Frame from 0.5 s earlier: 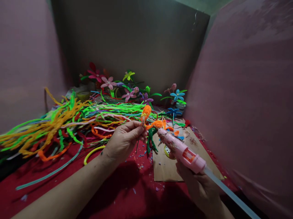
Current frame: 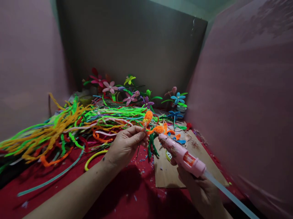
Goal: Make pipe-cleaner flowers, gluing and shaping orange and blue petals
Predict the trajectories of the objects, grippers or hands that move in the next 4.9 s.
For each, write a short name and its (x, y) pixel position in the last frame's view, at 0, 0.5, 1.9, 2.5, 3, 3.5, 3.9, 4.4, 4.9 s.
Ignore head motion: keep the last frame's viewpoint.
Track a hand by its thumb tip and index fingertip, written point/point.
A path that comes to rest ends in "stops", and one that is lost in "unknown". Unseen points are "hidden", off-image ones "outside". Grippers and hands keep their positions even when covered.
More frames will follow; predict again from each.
orange pipe-cleaner flower on wire stem: (146, 121) (147, 122) (147, 122) (146, 121) (146, 121) (152, 125) (152, 125) (154, 129) (155, 130)
pink hot glue gun: (184, 156) (185, 157) (188, 157) (202, 152) stops
orange pipe-cleaner petal: (157, 130) (158, 130) (159, 130) (159, 128) (161, 129) (167, 132) (170, 131) (166, 132) (166, 132)
left hand: (148, 133)/(146, 135) (148, 133)/(147, 134) (148, 133)/(147, 134) (149, 132)/(146, 131) (149, 133)/(146, 133) (154, 140)/(153, 139) (152, 139)/(152, 138) (154, 142)/(153, 143) (154, 143)/(152, 146)
right hand: (177, 170)/(171, 161) (180, 171)/(172, 159) (183, 168)/(179, 153) (206, 157)/(202, 147) (178, 154)/(174, 154) (158, 138)/(158, 139) (158, 140)/(158, 141) (155, 140)/(154, 141) (154, 141)/(155, 142)

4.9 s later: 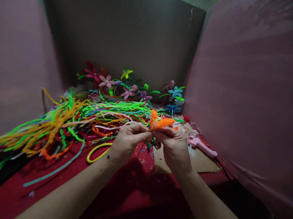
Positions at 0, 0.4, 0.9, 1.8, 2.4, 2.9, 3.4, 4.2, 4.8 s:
orange pipe-cleaner flower on wire stem: (154, 122) (155, 123) (155, 123) (158, 121) (161, 123) (146, 112) (147, 115) (141, 113) (154, 123)
orange pipe-cleaner petal: hidden hidden hidden hidden hidden (180, 124) (180, 124) (180, 113) (168, 127)
left hand: (153, 134)/(152, 137) (155, 136)/(151, 141) (156, 136)/(152, 139) (153, 130)/(154, 132) (156, 139)/(155, 152) (150, 125)/(148, 127) (149, 127)/(150, 128) (144, 123)/(145, 124) (156, 135)/(157, 135)

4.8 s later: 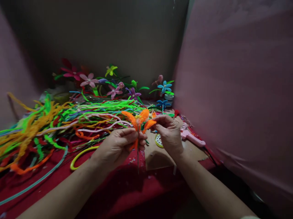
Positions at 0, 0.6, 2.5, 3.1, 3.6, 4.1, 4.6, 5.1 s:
orange pipe-cleaner flower on wire stem: (138, 122) (131, 117) (133, 116) (133, 116) (133, 116) (134, 117) (126, 114) (126, 113)
pink hot glue gun: (189, 135) (185, 133) (162, 141) (162, 142) (163, 142) (163, 143) (186, 132) (186, 132)
orange pipe-cleaner petal: (149, 125) (146, 120) (137, 115) (137, 115) (137, 116) (137, 117) (137, 114) (139, 114)
left hand: (140, 134)/(141, 134) (135, 127)/(134, 128) (131, 125)/(134, 131) (131, 125)/(134, 132) (132, 125)/(134, 133) (132, 126)/(136, 131) (129, 122)/(133, 126) (130, 123)/(133, 126)
right hand: (151, 124)/(153, 121) (191, 139)/(187, 130) (159, 150)/(153, 134) (158, 151)/(153, 135) (159, 152)/(153, 135) (159, 151)/(153, 136) (188, 139)/(185, 128) (187, 137)/(182, 131)

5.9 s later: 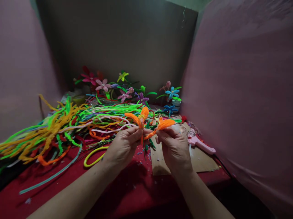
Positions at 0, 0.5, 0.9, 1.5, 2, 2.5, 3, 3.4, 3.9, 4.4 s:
orange pipe-cleaner flower on wire stem: (141, 120) (147, 125) (150, 125) (153, 125) (152, 129) (152, 131) (149, 125) (139, 115) (135, 115) (145, 122)
orange pipe-cleaner petal: (165, 124) (159, 123) (160, 124) (162, 125) (163, 130) (162, 132) (159, 125) (147, 111) (142, 109) (154, 117)
orange pipe-cleaner petal: hidden hidden hidden hidden hidden hidden (174, 125) (167, 124) (169, 111) (161, 125)
left hand: (145, 130)/(149, 133) (148, 134)/(150, 139) (149, 135)/(149, 142) (151, 137)/(152, 145) (151, 141)/(151, 150) (151, 141)/(155, 150) (149, 136)/(146, 146) (140, 126)/(141, 131) (138, 126)/(139, 126) (150, 134)/(153, 138)
right hand: (156, 132)/(159, 133) (151, 133)/(152, 132) (151, 135)/(152, 133) (152, 135)/(156, 134) (150, 139)/(150, 136) (152, 140)/(152, 139) (152, 141)/(148, 135) (170, 124)/(168, 123) (174, 106)/(170, 104) (163, 120)/(162, 116)

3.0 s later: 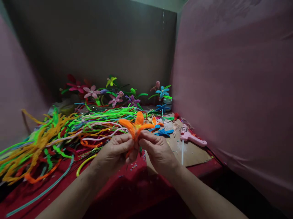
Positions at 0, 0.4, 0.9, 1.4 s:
orange pipe-cleaner flower on wire stem: (136, 128) (126, 119) (124, 120) (132, 126)
orange pipe-cleaner petal: (146, 127) (134, 114) (130, 112) (141, 119)
orange pipe-cleaner petal: (160, 124) (160, 123) (159, 111) (150, 125)
left hand: (136, 139)/(135, 149) (128, 129)/(130, 134) (128, 130)/(128, 130) (138, 136)/(142, 140)
right hand: (140, 142)/(136, 137) (163, 123)/(161, 122) (163, 105)/(159, 104) (152, 121)/(151, 117)

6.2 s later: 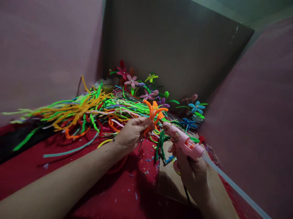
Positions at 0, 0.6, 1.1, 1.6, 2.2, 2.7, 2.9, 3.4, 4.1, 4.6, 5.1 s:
orange pipe-cleaner flower on wire stem: (154, 113) (151, 111) (154, 113) (162, 120) (168, 130) (171, 132) (172, 132) (174, 135) (176, 141) (180, 142) (180, 136)
pink hot glue gun: (184, 142) (196, 156) (208, 170) (214, 175) (219, 182) stops
orange pipe-cleaner petal: (160, 116) (160, 114) (165, 117) (173, 126) (189, 137) (184, 139) (184, 138) (184, 141) (186, 152) (188, 154) (185, 143)
left hand: (153, 121)/(155, 125) (150, 120)/(151, 122) (152, 123)/(154, 124) (160, 130)/(161, 133) (169, 140)/(171, 148) (172, 142)/(173, 145) (172, 142)/(173, 147) (170, 144)/(168, 152) (169, 152)/(176, 146) (172, 152)/(170, 162) (172, 146)/(170, 152)
right hand: (176, 152)/(171, 145) (188, 165)/(187, 143) (216, 182)/(212, 167) (213, 176)/(207, 164) (176, 144)/(177, 144) (171, 144)/(170, 145) (169, 142)/(170, 142) (168, 144)/(172, 138) (170, 154)/(172, 144) (172, 154)/(176, 149) (171, 150)/(173, 144)

